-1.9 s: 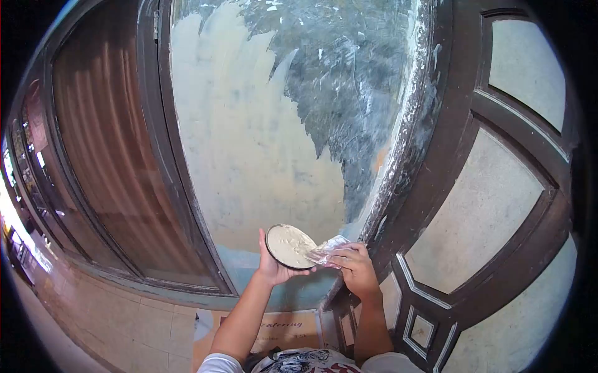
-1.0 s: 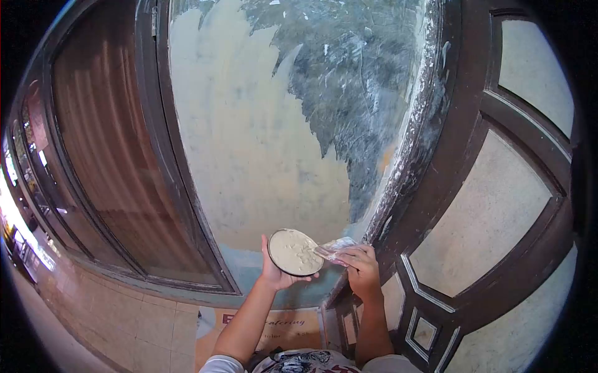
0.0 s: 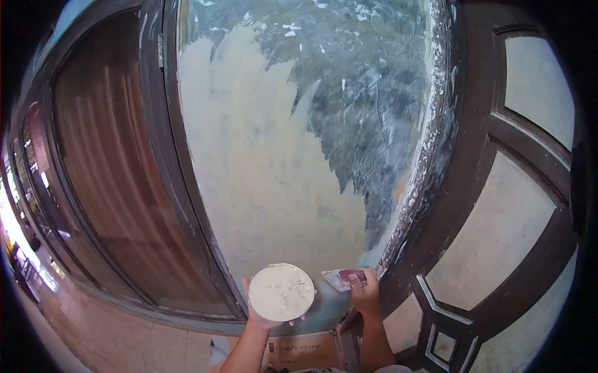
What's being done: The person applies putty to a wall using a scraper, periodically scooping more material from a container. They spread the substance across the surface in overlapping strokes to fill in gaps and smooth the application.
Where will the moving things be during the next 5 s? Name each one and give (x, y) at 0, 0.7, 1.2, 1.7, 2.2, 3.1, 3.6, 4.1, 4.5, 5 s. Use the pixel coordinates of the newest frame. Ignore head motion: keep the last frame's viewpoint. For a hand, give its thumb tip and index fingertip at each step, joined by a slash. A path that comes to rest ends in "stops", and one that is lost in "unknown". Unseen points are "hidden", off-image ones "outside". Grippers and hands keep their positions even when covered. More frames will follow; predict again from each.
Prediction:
round container of putty: (281, 293) (280, 302) (282, 311) (286, 308) (283, 307) (274, 310) (278, 310) (273, 314) (276, 314) (284, 312)
red putty scraper: (345, 279) (371, 186) (354, 173) (361, 168) (365, 151) (361, 181) (370, 169) (351, 175) (364, 158) (360, 200)
left hand: (242, 277)/(292, 271) (239, 297)/(282, 279) (240, 315)/(280, 288) (242, 311)/(285, 284) (241, 308)/(282, 284) (234, 310)/(275, 288) (237, 310)/(278, 289) (233, 315)/(270, 292) (234, 317)/(275, 293) (242, 312)/(284, 290)
right hand: (352, 277)/(355, 273) (368, 183)/(382, 169) (352, 173)/(361, 156) (356, 166)/(367, 152) (357, 155)/(370, 143) (355, 188)/(365, 170) (364, 164)/(377, 157) (345, 183)/(356, 171) (354, 159)/(370, 150) (356, 195)/(370, 184)

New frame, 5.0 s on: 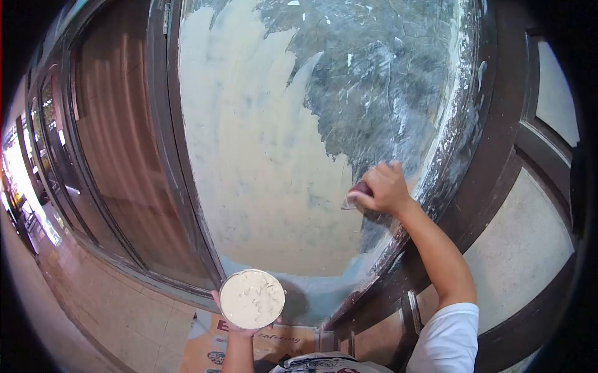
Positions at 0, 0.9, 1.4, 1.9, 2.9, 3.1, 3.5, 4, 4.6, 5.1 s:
round container of putty: (252, 299) (247, 304) (248, 300) (246, 301) (249, 308) (249, 307) (247, 309) (256, 307) (240, 305) (244, 324)
red putty scraper: (357, 195) (367, 200) (389, 147) (357, 188) (356, 164) (362, 134) (360, 128) (280, 287) (290, 287) (291, 320)
left hand: (210, 290)/(258, 276) (208, 295)/(252, 282) (207, 292)/(255, 278) (207, 293)/(250, 278) (205, 301)/(245, 283) (205, 300)/(251, 285) (203, 303)/(248, 287) (215, 293)/(255, 282) (204, 284)/(247, 283) (210, 299)/(245, 301)
right hand: (354, 187)/(371, 179) (369, 182)/(386, 175) (382, 138)/(399, 141) (351, 189)/(367, 176) (348, 161)/(368, 152) (350, 132)/(373, 131) (354, 117)/(378, 114) (265, 273)/(274, 274) (286, 271)/(290, 279) (284, 299)/(284, 306)

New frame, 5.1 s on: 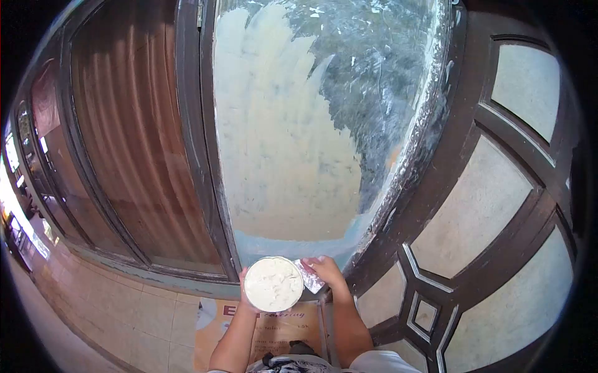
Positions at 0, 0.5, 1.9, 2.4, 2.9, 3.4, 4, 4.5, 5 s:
round container of putty: (274, 284) (268, 266) (264, 271) (267, 273) (270, 277) (278, 282) (223, 322) (195, 343) (184, 337)
red putty scraper: (311, 276) (323, 257) (299, 276) (300, 279) (300, 283) (301, 289) (274, 259) (244, 233) (241, 232)
left hand: (239, 267)/(272, 262) (236, 249)/(278, 250) (231, 250)/(280, 258) (235, 252)/(283, 260) (243, 256)/(282, 261) (249, 263)/(287, 266) (191, 317)/(221, 304) (164, 346)/(182, 326) (155, 343)/(175, 322)
right hand: (304, 257)/(303, 266) (329, 255)/(331, 249) (307, 290)/(300, 283) (307, 293)/(301, 286) (307, 297)/(301, 291) (314, 297)/(307, 292) (281, 258)/(281, 255) (248, 233)/(248, 232) (246, 232)/(247, 230)

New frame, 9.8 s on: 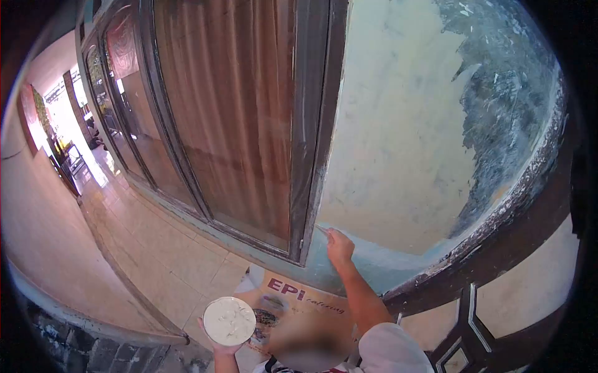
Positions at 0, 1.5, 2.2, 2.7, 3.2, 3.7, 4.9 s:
round container of putty: (229, 322) (245, 308) (293, 289) (316, 278) (325, 282) (332, 288) (328, 294)
red putty scraper: (323, 231) (328, 240) (351, 262) (346, 277) (352, 282) (356, 284) (393, 275)
left hand: (196, 320)/(224, 304) (207, 297)/(242, 286) (253, 266)/(303, 263) (284, 250)/(335, 262) (296, 253)/(344, 267) (305, 259)/(351, 272) (288, 265)/(337, 265)
right hand: (333, 233)/(331, 229) (336, 224)/(332, 221) (360, 263)/(358, 256) (360, 291)/(348, 280) (362, 298)/(349, 288) (368, 302)/(356, 293) (399, 284)/(399, 276)

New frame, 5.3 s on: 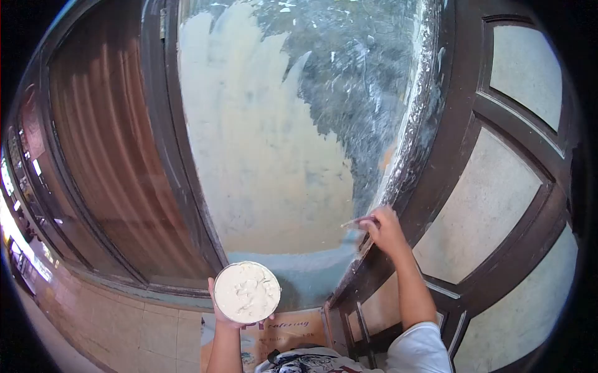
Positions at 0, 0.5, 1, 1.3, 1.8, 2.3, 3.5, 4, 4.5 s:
round container of putty: (247, 292) (259, 284) (255, 280) (254, 282) (265, 276) (269, 275) (272, 278) stops
red putty scraper: (359, 221) (361, 208) (359, 200) (361, 201) (358, 197) (365, 184) (366, 187) (356, 214) (356, 211)
left hand: (207, 278)/(244, 266) (221, 275)/(252, 260) (219, 271)/(250, 258) (218, 274)/(248, 263) (229, 267)/(262, 255) (233, 266)/(265, 254) (237, 270)/(265, 256) stops
right hand: (364, 222)/(369, 217) (361, 209)/(368, 200) (360, 203)/(365, 195) (362, 201)/(369, 194) (362, 199)/(368, 195) (366, 185)/(374, 183) (369, 188)/(378, 186) (361, 210)/(367, 207) (357, 215)/(361, 210)

